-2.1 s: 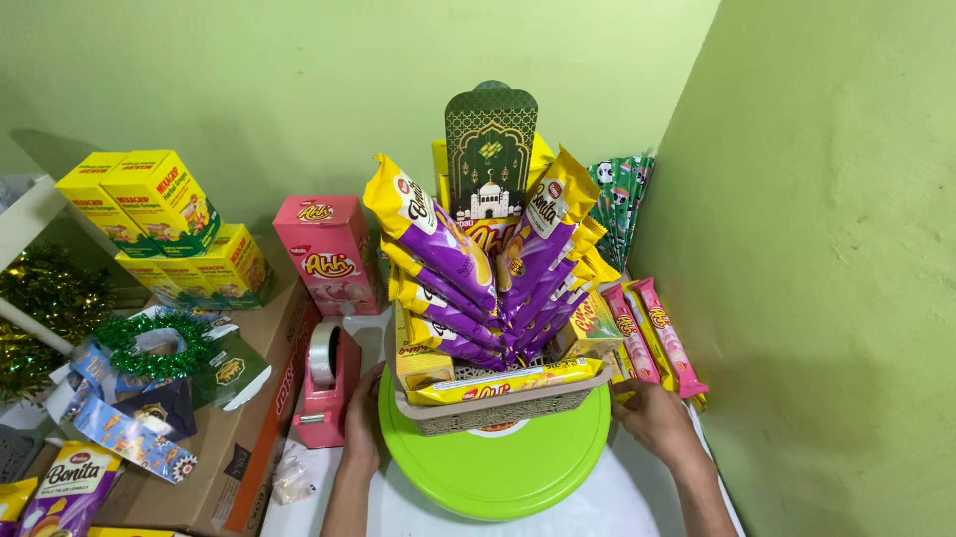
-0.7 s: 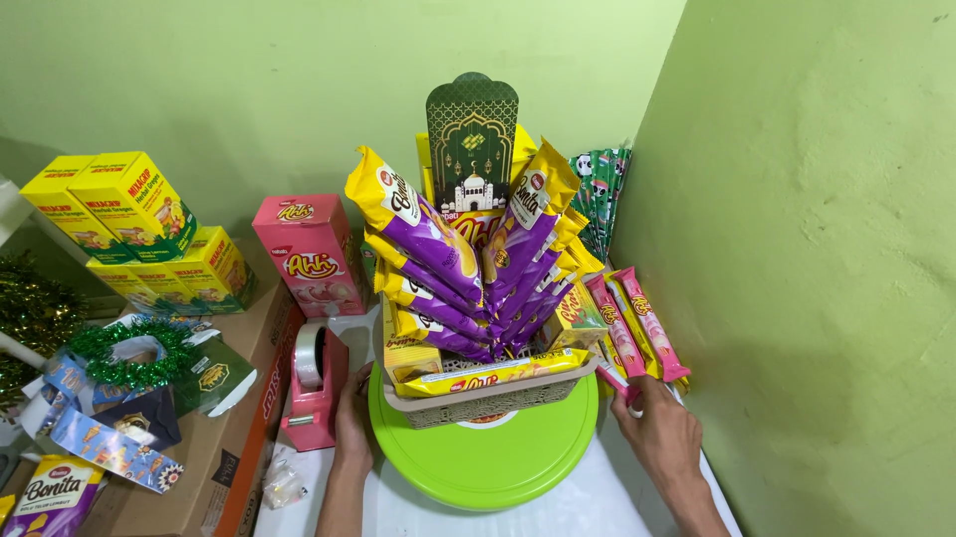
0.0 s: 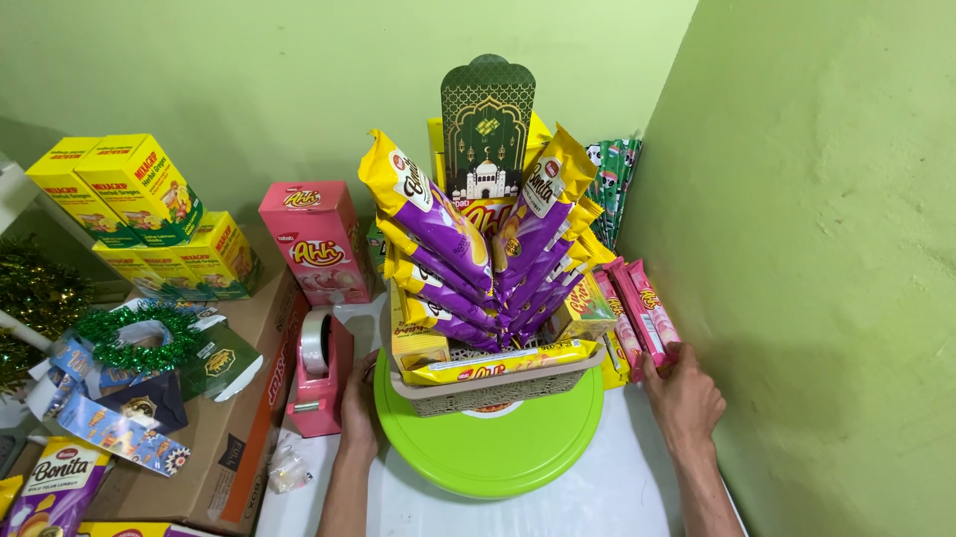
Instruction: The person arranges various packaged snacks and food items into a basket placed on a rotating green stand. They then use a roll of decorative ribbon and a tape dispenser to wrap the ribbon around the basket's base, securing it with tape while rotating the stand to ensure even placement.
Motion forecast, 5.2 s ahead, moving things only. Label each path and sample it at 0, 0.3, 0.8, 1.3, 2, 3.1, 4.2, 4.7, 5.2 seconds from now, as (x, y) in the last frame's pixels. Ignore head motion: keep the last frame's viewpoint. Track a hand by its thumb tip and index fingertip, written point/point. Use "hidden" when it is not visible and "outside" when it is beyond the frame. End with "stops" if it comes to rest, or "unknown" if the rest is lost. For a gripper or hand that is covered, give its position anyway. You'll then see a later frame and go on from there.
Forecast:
green round rotating stand: (488, 412) (491, 409) (492, 412) (491, 411) (492, 410) (490, 407) (490, 396) stops
beige basket filled with snacks: (491, 321) (496, 318) (501, 319) (501, 322) (504, 322) (507, 320) (525, 320) (520, 331) (515, 344)
right hand: (645, 357)/(674, 354) (612, 364)/(615, 348) (600, 368)/(609, 343) (598, 374)/(596, 350) (611, 373)/(615, 353) (600, 381)/(594, 364) (601, 392)/(603, 375) (602, 368)/(605, 357) (596, 369)/(598, 353)

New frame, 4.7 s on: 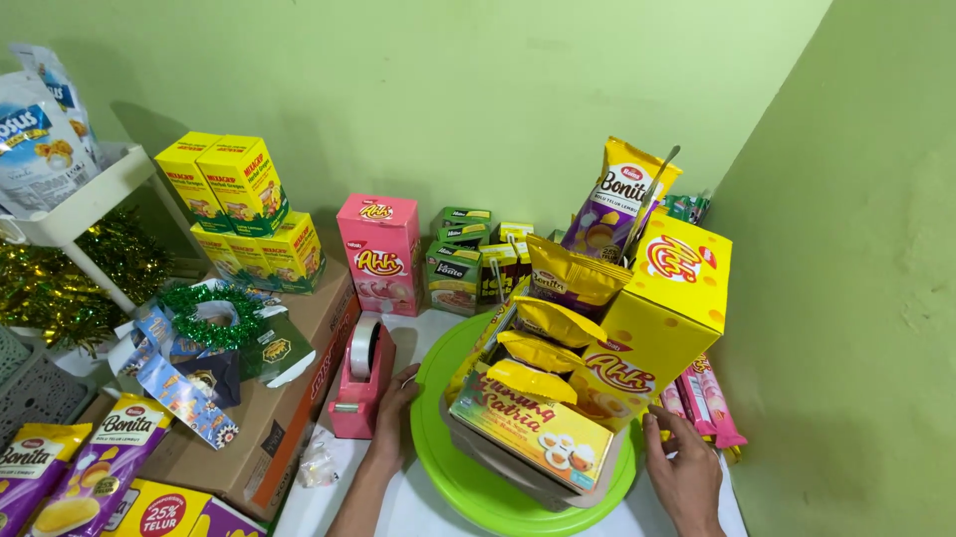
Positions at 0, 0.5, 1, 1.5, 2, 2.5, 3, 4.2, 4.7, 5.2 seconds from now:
green round rotating stand: (523, 430) (524, 437) (526, 441) (525, 440) (524, 439) (525, 441) (526, 441) (535, 448) stops
beige basket filled with snacks: (565, 373) (558, 385) (553, 385) (547, 385) (537, 383) (535, 380) (532, 370) (536, 360) (545, 360) (546, 360)
right hand: (649, 427)/(652, 415) (643, 427)/(645, 409) (668, 430)/(658, 439) (643, 445)/(646, 431) (658, 430)/(645, 455) (654, 426)/(657, 392) (675, 427)/(670, 403) (693, 446)/(685, 428) (680, 438)/(672, 419) (674, 439)/(666, 422)

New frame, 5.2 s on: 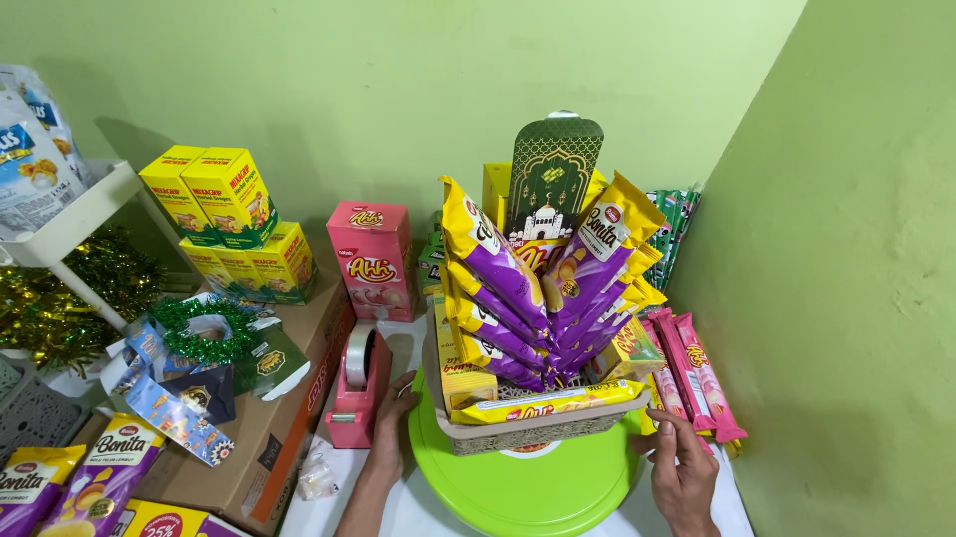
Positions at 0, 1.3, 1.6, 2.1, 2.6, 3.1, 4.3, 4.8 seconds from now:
beige basket filled with snacks: (535, 358) (534, 356) (535, 358) (537, 359) (537, 354) (536, 347) (558, 358) (563, 370)
left hand: (412, 399)/(419, 374) (412, 402)/(413, 374) (413, 401)/(415, 375) (414, 430)/(419, 373) (413, 414)/(411, 365) stops
right hand: (661, 429)/(653, 413) (646, 450)/(633, 453) (643, 456)/(637, 471) (646, 445)/(632, 446) (672, 424)/(657, 390) (664, 354)/(635, 347) (657, 398)/(645, 379) (674, 417)/(664, 395)

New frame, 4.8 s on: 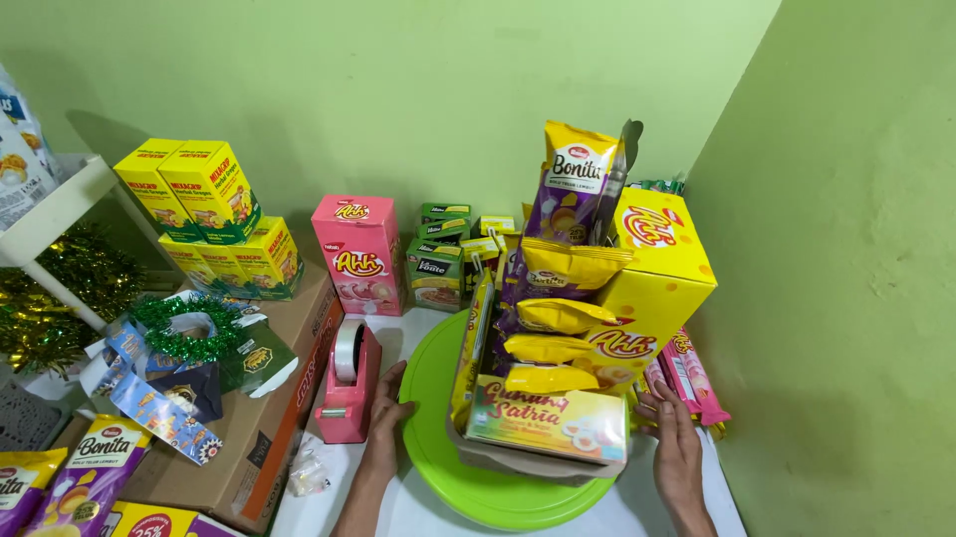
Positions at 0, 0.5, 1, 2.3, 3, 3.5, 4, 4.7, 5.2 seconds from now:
beige basket filled with snacks: (556, 362) (545, 369) (533, 370) (524, 370) (500, 355) (505, 347) (515, 350) stops
left hand: (408, 410)/(408, 364) (410, 412)/(408, 366) (409, 410)/(406, 362) (385, 396)/(404, 359) stops
right hand: (667, 407)/(657, 385) (638, 386)/(638, 364) (658, 413)/(653, 404) (644, 412)/(635, 391) (637, 417)/(634, 385) (675, 423)/(665, 408) (661, 418)/(653, 402) (654, 422)/(645, 404) (653, 420)/(643, 405)

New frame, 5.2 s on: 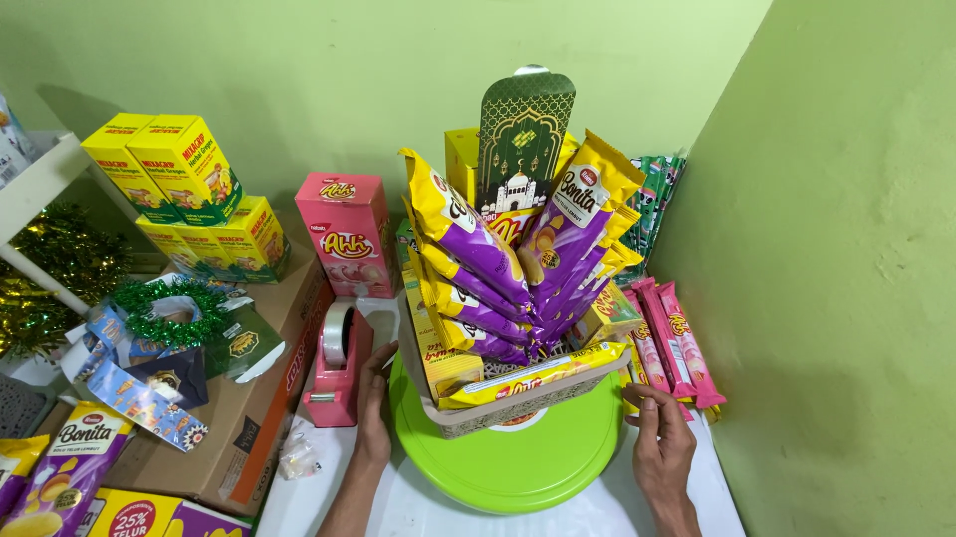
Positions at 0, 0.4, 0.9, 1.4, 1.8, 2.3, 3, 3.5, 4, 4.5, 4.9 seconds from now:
right hand: (644, 403)/(635, 389) (659, 407)/(652, 393) (655, 406)/(646, 392) (656, 408)/(646, 392) (654, 406)/(646, 392) (635, 406)/(636, 380) (636, 408)/(635, 381) (625, 412)/(626, 381) stops

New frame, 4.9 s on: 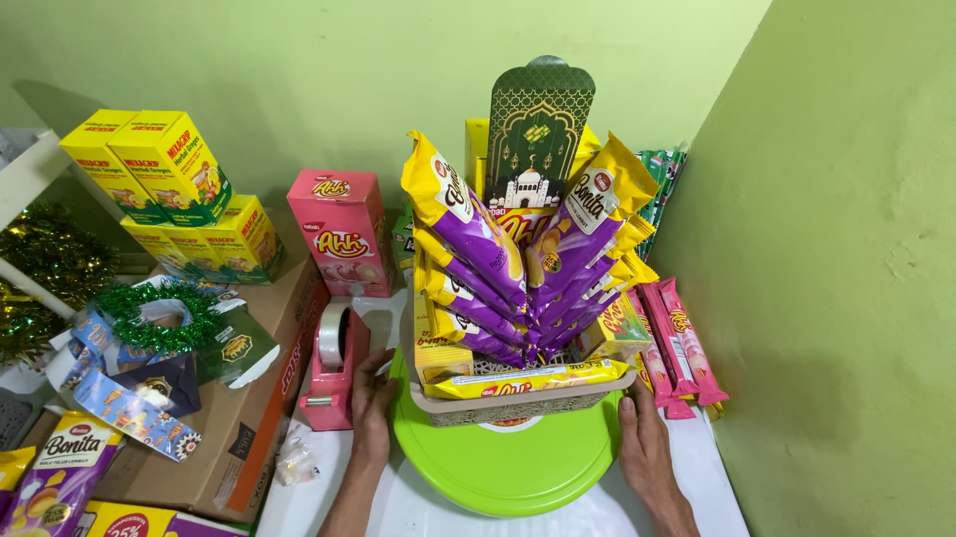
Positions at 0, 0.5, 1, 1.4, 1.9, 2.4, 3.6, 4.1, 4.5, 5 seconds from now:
blue patterned ribbon strip: (136, 413) (136, 413) (136, 413) (136, 413) (136, 413) (136, 413) (136, 413) (136, 413) (106, 398) (131, 342)
left hand: (392, 388)/(386, 352) (392, 388)/(385, 352) (393, 392)/(385, 352) (392, 398)/(385, 352) (392, 389)/(386, 352) (393, 387)/(387, 352) (366, 404)/(355, 367) (111, 534)/(103, 425) (66, 418)/(32, 394) (110, 399)/(88, 379)
right hand: (627, 404)/(627, 376) (627, 403)/(625, 374) (626, 403)/(629, 373) (627, 403)/(631, 373) (630, 402)/(629, 376) (629, 401)/(627, 376) (673, 452)/(684, 448) (336, 480)/(314, 477) (74, 386)/(133, 368) (83, 301)/(110, 316)

